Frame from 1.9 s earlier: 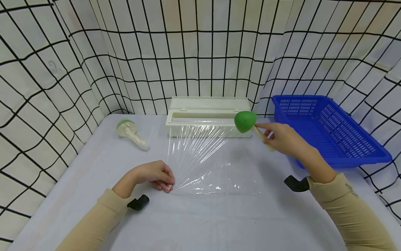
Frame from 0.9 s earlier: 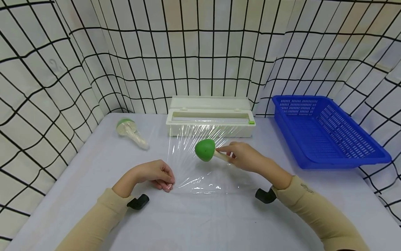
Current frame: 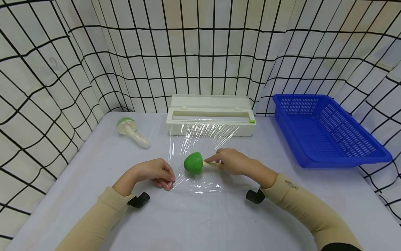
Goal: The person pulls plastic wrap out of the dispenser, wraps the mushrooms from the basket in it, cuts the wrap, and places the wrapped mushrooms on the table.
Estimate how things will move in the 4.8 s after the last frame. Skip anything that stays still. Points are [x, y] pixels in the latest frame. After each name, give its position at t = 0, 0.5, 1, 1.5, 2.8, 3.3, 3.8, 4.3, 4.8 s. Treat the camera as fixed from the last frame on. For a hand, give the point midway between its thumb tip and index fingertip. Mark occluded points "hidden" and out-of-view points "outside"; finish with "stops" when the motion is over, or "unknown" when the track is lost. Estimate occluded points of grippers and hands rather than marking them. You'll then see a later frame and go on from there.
clear plastic wrap sheet: [209, 158] [208, 159] [208, 159] [208, 158] [211, 154] [212, 154] [211, 151] [211, 149] [210, 147]
left hand: [166, 181] [167, 181] [167, 181] [167, 181] [177, 161] [176, 156] [174, 153] stops
right hand: [205, 164] [205, 164] [208, 165] [210, 168] [226, 174] [235, 183] [233, 164] [227, 154] [227, 153]

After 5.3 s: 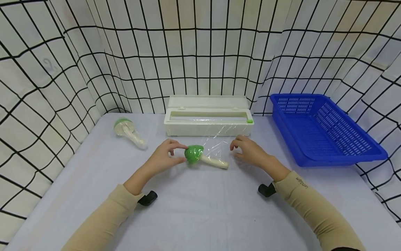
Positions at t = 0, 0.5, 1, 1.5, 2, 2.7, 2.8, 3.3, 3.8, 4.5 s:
green-capped toy mushroom: [203, 158] [203, 157] [202, 156] [202, 151] [202, 146] [200, 139] [201, 138] [203, 133] [203, 134] [202, 127]
clear plastic wrap sheet: [209, 146] [209, 145] [208, 144] [208, 141] [208, 138] [207, 135] [207, 134] [207, 131] [208, 131] [207, 126]
left hand: [179, 154] [181, 156] [179, 155] [182, 150] [184, 146] [183, 138] [183, 137] [184, 136] [182, 136] [181, 130]
right hand: [224, 153] [211, 165] [213, 160] [216, 154] [217, 148] [216, 143] [216, 143] [218, 135] [218, 133] [218, 127]

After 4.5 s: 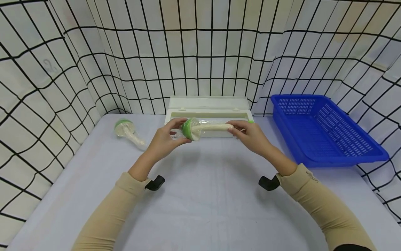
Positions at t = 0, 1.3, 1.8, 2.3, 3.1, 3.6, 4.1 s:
green-capped toy mushroom: [204, 128] [206, 115] stops
clear plastic wrap sheet: [208, 127] [210, 117] stops
left hand: [182, 131] [184, 117] stops
right hand: [220, 127] [225, 114] [227, 114] [229, 113] [230, 111] [232, 111] [234, 111]

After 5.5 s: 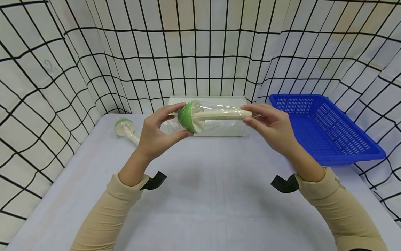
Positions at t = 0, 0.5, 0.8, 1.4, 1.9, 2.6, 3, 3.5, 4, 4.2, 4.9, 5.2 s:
green-capped toy mushroom: [207, 116] [207, 116] [207, 117] [209, 122] [209, 126] [209, 138] [208, 141] [207, 146] [204, 153] stops
clear plastic wrap sheet: [209, 118] [210, 118] [210, 119] [210, 124] [211, 127] [212, 138] [211, 139] [210, 142] [209, 147] stops
left hand: [180, 121] [180, 122] [181, 123] [180, 128] [182, 132] [182, 139] [183, 142] [183, 148] [180, 152] [181, 153] [183, 144] [184, 145]
right hand: [235, 115] [237, 115] [238, 116] [240, 120] [239, 123] [232, 138] [229, 144] [226, 148] [223, 157] [223, 157] [221, 158] [222, 154]

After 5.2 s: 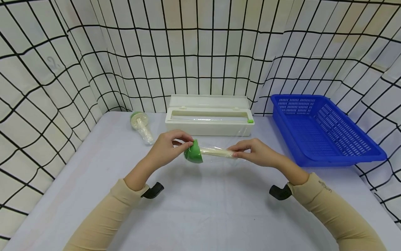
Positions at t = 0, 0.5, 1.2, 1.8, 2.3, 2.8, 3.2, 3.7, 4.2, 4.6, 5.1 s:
green-capped toy mushroom: [205, 151] [204, 149] [203, 146] [204, 143] [203, 141] [204, 137] [204, 137] [205, 137] [204, 135] stops
clear plastic wrap sheet: [209, 147] [209, 144] [209, 142] [208, 140] [207, 140] [208, 136] [208, 137] [208, 135] [207, 133] stops
left hand: [185, 143] [189, 150] [187, 146] [187, 142] [186, 138] [187, 133] [187, 132] [188, 136] [184, 135] stops
right hand: [223, 154] [221, 148] [218, 142] [216, 147] [217, 139] [221, 134] [217, 139] [217, 138] [218, 134] [216, 131] [216, 130]

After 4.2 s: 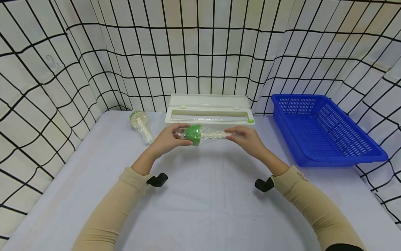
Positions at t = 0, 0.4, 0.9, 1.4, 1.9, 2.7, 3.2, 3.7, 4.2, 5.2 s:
left hand: [185, 134] [183, 133] [184, 132] [183, 130] [185, 132] [181, 131] [182, 135] [184, 135] [189, 127] [231, 123]
right hand: [218, 134] [217, 131] [217, 130] [215, 133] [217, 136] [216, 138] [218, 139] [220, 141] [237, 122] [239, 119]

